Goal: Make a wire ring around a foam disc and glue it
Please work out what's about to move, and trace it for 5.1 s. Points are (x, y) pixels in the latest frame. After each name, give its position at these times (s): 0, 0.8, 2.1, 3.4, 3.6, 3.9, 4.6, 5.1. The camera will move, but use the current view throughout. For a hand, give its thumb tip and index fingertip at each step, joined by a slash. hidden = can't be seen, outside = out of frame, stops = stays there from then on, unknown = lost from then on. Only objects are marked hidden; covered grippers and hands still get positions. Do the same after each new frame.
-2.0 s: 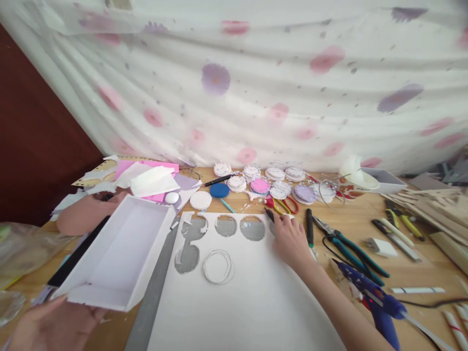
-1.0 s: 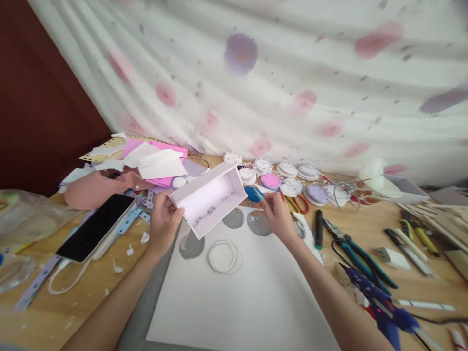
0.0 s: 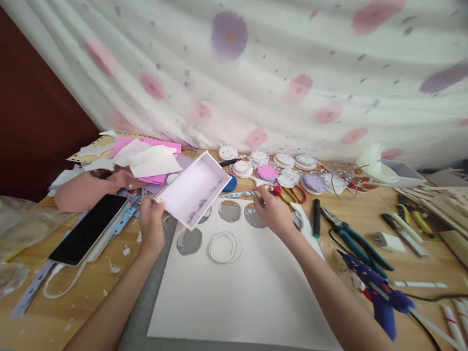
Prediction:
shallow lilac box: (193, 189) (222, 208) (224, 208) (223, 207) (221, 206) (221, 199) stops
teal tweezers: (260, 200) (247, 220) (248, 222) (241, 221) (252, 224) (258, 231) (258, 235) (258, 237)
left hand: (164, 202)/(160, 196) (195, 216)/(191, 196) (194, 216)/(190, 195) (193, 213)/(191, 194) (192, 203)/(193, 193) (193, 193)/(195, 201) (238, 221)/(234, 225) (233, 218)/(232, 221)
right hand: (254, 201)/(252, 196) (246, 220)/(244, 216) (243, 223)/(242, 220) (234, 220)/(231, 222) (246, 222)/(245, 224) (255, 229)/(255, 233) (256, 234)/(254, 235) (254, 235)/(251, 235)

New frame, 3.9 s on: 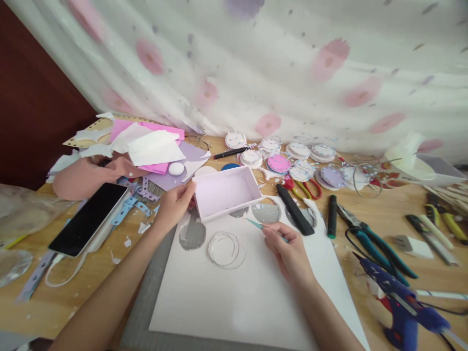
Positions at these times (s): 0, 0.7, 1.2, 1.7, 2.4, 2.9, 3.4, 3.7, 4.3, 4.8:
teal tweezers: (266, 230) (268, 235) (266, 235) (260, 240) (262, 248) (279, 220) (275, 224) (273, 227) (264, 253) (265, 251)
white foam disc with wire ring: (224, 249) (224, 249) (224, 249) (224, 249) (224, 249) (224, 249) (224, 249) (233, 248) (229, 239) (228, 242)
left hand: (196, 185)/(198, 194) (245, 219)/(241, 223) (240, 216)/(239, 219) (229, 221)/(235, 222) (231, 235)/(239, 237) unknown
right hand: (264, 227)/(263, 232) (265, 234)/(262, 235) (262, 233)/(259, 233) (255, 239)/(252, 235) (261, 246)/(256, 248) (282, 222)/(279, 224) (275, 225)/(269, 222) (272, 227)/(267, 223) (262, 254)/(255, 253) (264, 252)/(260, 249)

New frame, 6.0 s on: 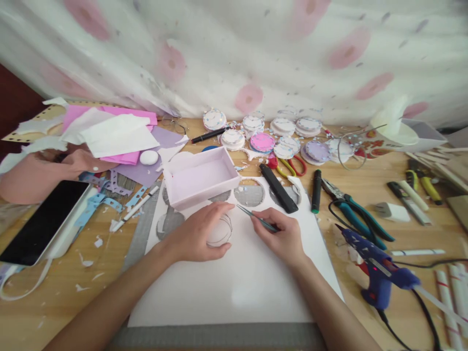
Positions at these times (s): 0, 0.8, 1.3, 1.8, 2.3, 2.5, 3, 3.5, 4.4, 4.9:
teal tweezers: (259, 219) (253, 224) (256, 222) (263, 222) (254, 222) (250, 222) (247, 243) (240, 248) (242, 246) (224, 257)
white foam disc with wire ring: (218, 230) (219, 225) (204, 229) (206, 218) stops
tiny white bead: hidden hidden hidden hidden hidden hidden hidden (213, 233) (215, 235) (210, 243)
left hand: (225, 244)/(234, 209) (224, 236)/(238, 206) (210, 237)/(223, 211) (200, 231)/(202, 218) (200, 243)/(211, 247) (203, 246)/(214, 249) (203, 237)/(214, 238) (208, 239)/(215, 237) (208, 237)/(215, 239) (226, 258)/(219, 291)
right hand: (255, 219)/(253, 220) (251, 224)/(249, 225) (252, 219)/(251, 222) (258, 221)/(257, 223) (250, 220)/(248, 221) (247, 218)/(246, 224) (246, 242)/(243, 245) (236, 248)/(235, 250) (239, 246)/(238, 250) (235, 268)/(231, 272)

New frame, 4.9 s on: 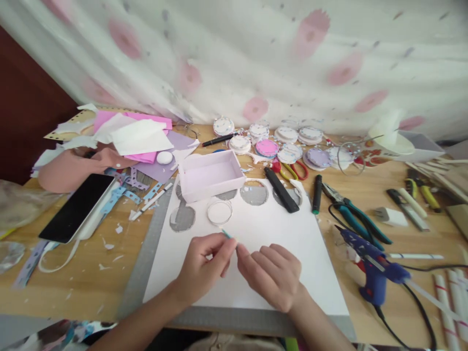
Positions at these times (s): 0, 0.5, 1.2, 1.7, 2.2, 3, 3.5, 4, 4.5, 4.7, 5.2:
teal tweezers: (233, 241) (219, 293) (208, 301) (201, 300) (208, 274) (212, 259) stops
blue hot glue gun: (371, 258) (371, 258) (371, 258) (372, 258) (371, 250) (271, 228) (270, 229) (269, 229) (268, 229) (267, 229) (364, 248)
tiny white bead: (220, 228) (205, 245) (203, 254) (200, 252) (208, 232) (221, 227) stops
left hand: (234, 240)/(228, 268) (213, 259)/(207, 285) (208, 267)/(190, 296) (203, 266)/(189, 293) (209, 247)/(194, 268) (216, 241)/(198, 247) (217, 242)/(198, 245) (217, 242)/(198, 244) (217, 242)/(198, 244) (216, 243)/(197, 245) (216, 241)/(199, 254)
right hand: (241, 252)/(238, 253) (257, 248)/(244, 234) (236, 252)/(231, 224) (352, 268)/(366, 272) (329, 243)/(343, 261) (264, 232)/(271, 241) (264, 233)/(273, 246) (263, 232)/(273, 247) (263, 233)/(270, 242) (264, 231)/(268, 235) (346, 251)/(357, 248)

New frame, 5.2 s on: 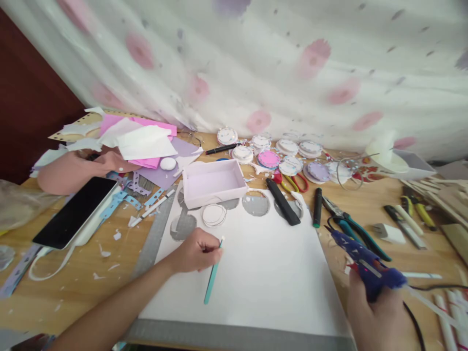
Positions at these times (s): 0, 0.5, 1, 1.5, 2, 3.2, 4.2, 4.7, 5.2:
teal tweezers: (214, 272) (220, 274) (233, 282) (255, 267) hidden (258, 262) (258, 257) (246, 256) (244, 256)
black smartphone: (75, 212) (75, 212) (75, 212) (81, 203) (82, 205) (76, 206) (75, 213) stops
white foam disc with wire ring: (214, 214) (214, 214) (214, 214) (214, 214) (214, 214) (214, 214) (222, 220) (222, 225) (222, 225)
tiny white bead: (222, 238) (221, 232) (219, 247) (235, 231) hidden (238, 227) (235, 227) (230, 227) (231, 228)
left hand: (219, 252)/(201, 265) (223, 243)/(210, 263) (230, 256)/(223, 288) (107, 201)/(82, 197) (115, 205)/(78, 200) (97, 200)/(77, 190) (221, 232)/(222, 229) stops
right hand: (349, 267)/(360, 265) (347, 313)/(378, 336) (232, 280)/(232, 298) (246, 256)/(256, 268) unknown

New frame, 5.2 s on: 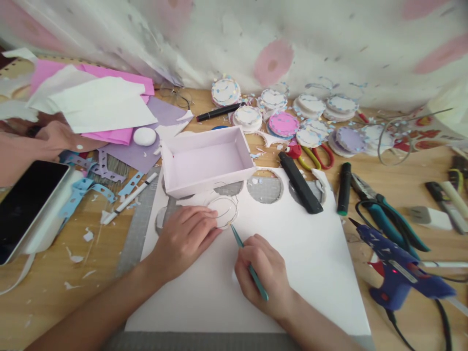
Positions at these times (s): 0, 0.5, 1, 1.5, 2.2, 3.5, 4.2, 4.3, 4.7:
teal tweezers: (250, 264) (252, 267) (248, 265) (247, 263) (287, 245) (286, 190) (315, 228) (314, 256) (271, 280)
left hand: (216, 230)/(218, 227) (215, 230)/(218, 227) (215, 230)/(217, 227) (215, 230)/(219, 227) (196, 258)/(217, 245) (190, 216)/(203, 190) (197, 246)/(212, 245) (203, 245)/(216, 248) (209, 260)/(222, 256)
right hand: (243, 255)/(245, 272) (245, 258)/(246, 275) (245, 256)/(243, 275) (243, 255)/(244, 274) (296, 240)/(305, 243) (282, 186)/(279, 187) (305, 223)/(304, 223) (302, 248)/(309, 254) (259, 273)/(265, 281)

